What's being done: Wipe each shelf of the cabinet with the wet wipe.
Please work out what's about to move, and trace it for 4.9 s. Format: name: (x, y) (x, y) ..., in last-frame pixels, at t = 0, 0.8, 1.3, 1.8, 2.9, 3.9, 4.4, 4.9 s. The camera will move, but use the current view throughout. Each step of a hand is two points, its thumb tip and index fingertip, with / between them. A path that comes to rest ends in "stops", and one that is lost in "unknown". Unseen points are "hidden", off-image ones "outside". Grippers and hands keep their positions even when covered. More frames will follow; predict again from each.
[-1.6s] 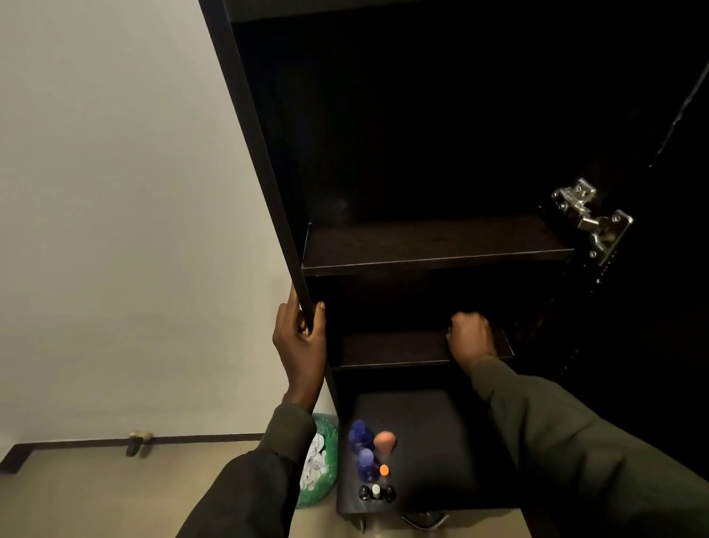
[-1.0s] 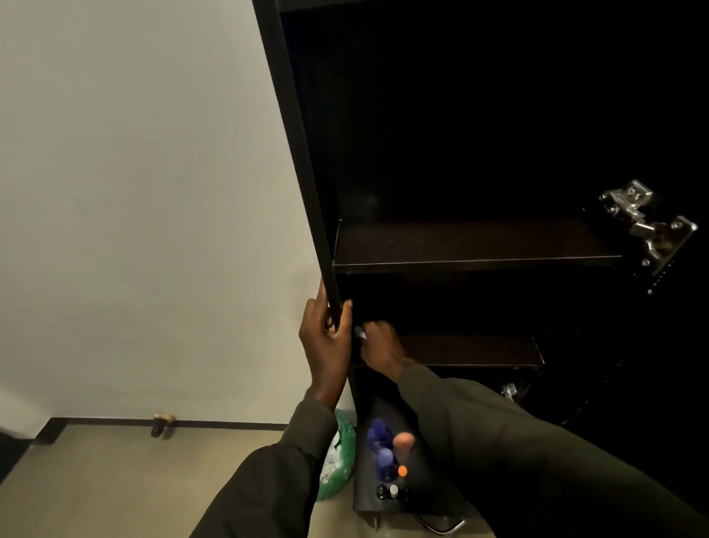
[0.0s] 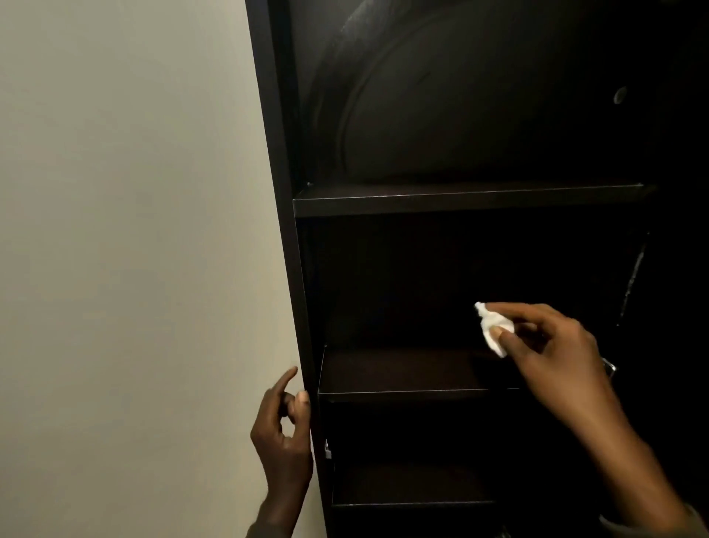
white wet wipe: (494, 328) (440, 335) (448, 291) (430, 289) (383, 242) (493, 308) (378, 342) (330, 372)
left hand: (302, 394)/(297, 368) (322, 333)/(302, 306) (323, 331)/(304, 306) (308, 261)/(285, 274) (310, 267)/(287, 279) stops
right hand: (491, 331)/(483, 306) (444, 330)/(445, 321) (452, 294)/(456, 282) (438, 296)/(438, 278) (399, 247)/(390, 238) (500, 315)/(504, 298) (391, 339)/(385, 333) (336, 369)/(325, 357)

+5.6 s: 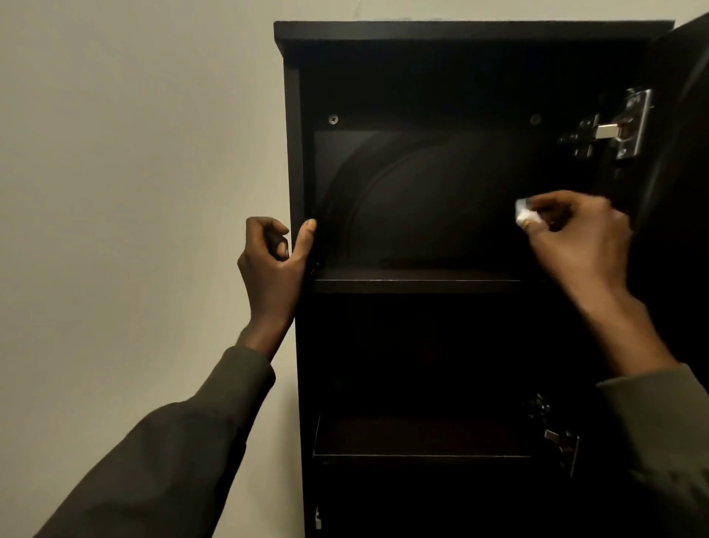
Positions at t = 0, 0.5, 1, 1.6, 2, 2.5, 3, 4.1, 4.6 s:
white wet wipe: (526, 214) (417, 260) (323, 261) (351, 229) (504, 152) (431, 124) (336, 260) (329, 261) (320, 126)
left hand: (308, 223)/(286, 235) (311, 216)/(288, 232) (310, 214)/(287, 231) (310, 215)/(287, 233) (323, 158)/(284, 167) (314, 149)/(285, 161) (314, 151)/(284, 162) (312, 155)/(286, 162) (311, 156)/(286, 159)
right hand: (526, 215)/(530, 198) (414, 263)/(422, 260) (328, 258)/(320, 246) (357, 234)/(342, 227) (513, 168)/(517, 144) (437, 134)/(441, 111) (344, 258)/(331, 254) (338, 258)/(331, 252) (322, 127)/(324, 127)

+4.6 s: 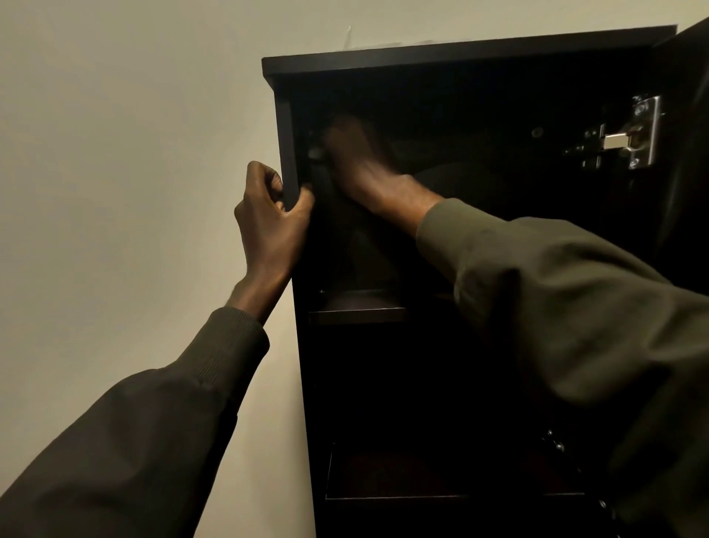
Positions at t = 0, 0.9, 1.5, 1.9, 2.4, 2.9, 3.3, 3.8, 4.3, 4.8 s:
white wet wipe: (316, 153) (346, 299) (465, 233) (459, 192) (365, 235) (419, 163) (365, 285) (479, 195) (427, 278) (452, 279)
right hand: (317, 155)/(319, 154) (356, 297)/(338, 289) (471, 232)/(474, 222) (460, 197)/(474, 187) (382, 248)/(366, 234) (428, 174)/(422, 146) (374, 280)/(364, 277) (485, 199)/(490, 190) (421, 274)/(431, 265) (452, 276)/(463, 260)

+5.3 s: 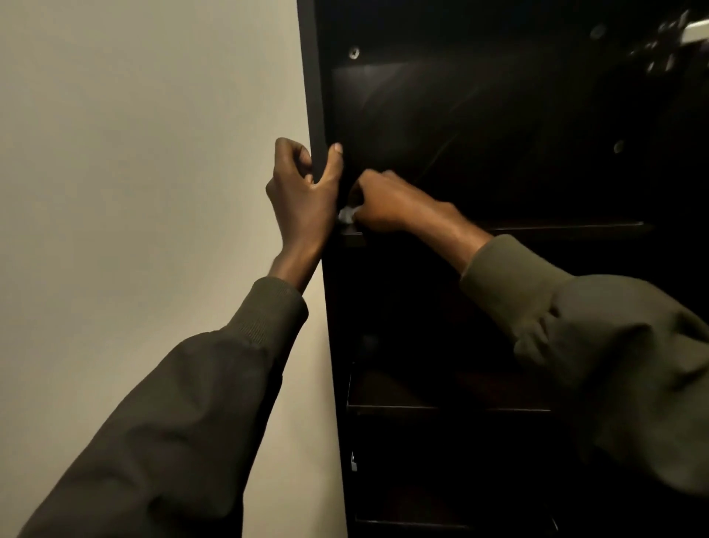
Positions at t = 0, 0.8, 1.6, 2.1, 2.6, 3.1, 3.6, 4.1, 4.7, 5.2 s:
white wet wipe: (347, 215) (363, 358) (355, 399) (376, 398) (504, 396) (505, 405) (490, 464) (475, 511) (439, 480) (369, 498)
left hand: (335, 147)/(310, 166) (342, 319)/(324, 339) (340, 336)/(325, 355) (340, 354)/(326, 373) (342, 365)/(328, 384) (344, 388)/(330, 406) (351, 417)/(335, 433) (352, 433)/(336, 448) (349, 439)/(336, 454) (350, 440)/(337, 455)
right hand: (341, 216)/(349, 202) (373, 361)/(364, 350) (366, 401)/(350, 381) (394, 404)/(374, 388) (522, 410)/(501, 387) (521, 418)/(501, 390) (503, 478)/(489, 453) (488, 535)/(487, 523) (447, 488)/(441, 474) (385, 511)/(369, 495)

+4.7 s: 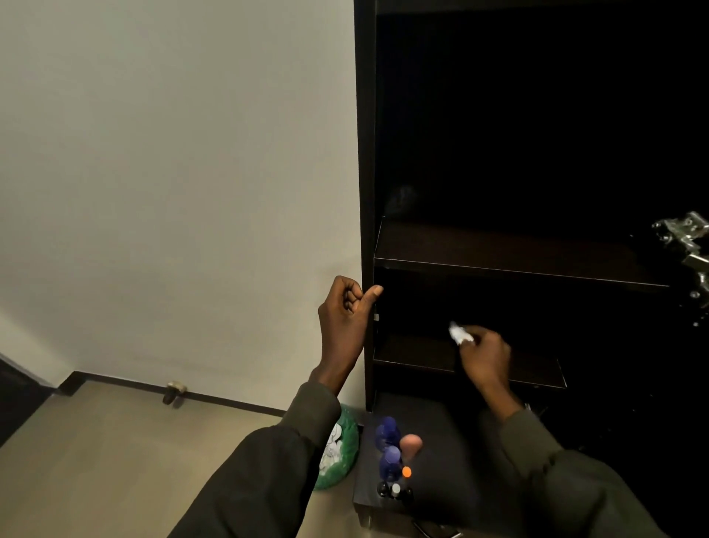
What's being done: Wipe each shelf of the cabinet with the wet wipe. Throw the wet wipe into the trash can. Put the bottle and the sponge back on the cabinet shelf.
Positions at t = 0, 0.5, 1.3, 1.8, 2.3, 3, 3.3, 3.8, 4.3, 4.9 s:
white wet wipe: (460, 334) (388, 341) (377, 380) (334, 391) (295, 407) (294, 410) (296, 412) hidden hidden hidden
left hand: (375, 288)/(361, 300) (376, 289)/(362, 302) (372, 370)/(375, 377) (317, 390)/(316, 382) (277, 410)/(274, 403) (284, 406)/(278, 401) (294, 397)/(290, 400) (308, 402)/(309, 407) (387, 438)/(397, 406) (392, 429)/(394, 418)
right hand: (467, 341)/(463, 329) (402, 352)/(388, 339) (379, 382)/(375, 372) (359, 398)/(353, 385) (325, 412)/(325, 411) (323, 416)/(323, 404) (338, 413)/(339, 402) (416, 417)/(416, 405) (433, 467)/(428, 439) (406, 448)/(407, 447)

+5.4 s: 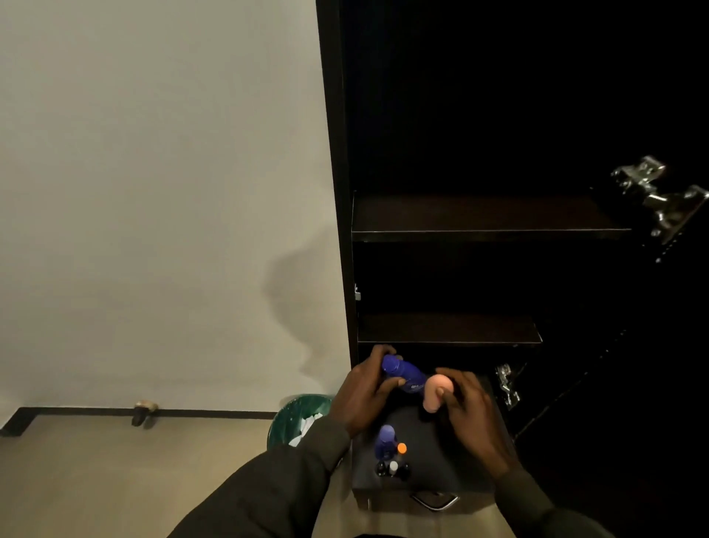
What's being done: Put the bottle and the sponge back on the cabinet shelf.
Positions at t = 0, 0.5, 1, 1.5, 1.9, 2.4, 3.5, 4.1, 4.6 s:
blue Nivea lotion bottle: (404, 374) (436, 311) hidden outside outside outside outside outside outside
peach sponge-like squeeze bottle: (436, 392) (471, 325) outside outside outside outside outside outside outside
left hand: (402, 376)/(395, 356) (430, 299)/(422, 263) unknown
right hand: (443, 389)/(438, 372) (485, 313)/(478, 281) unknown

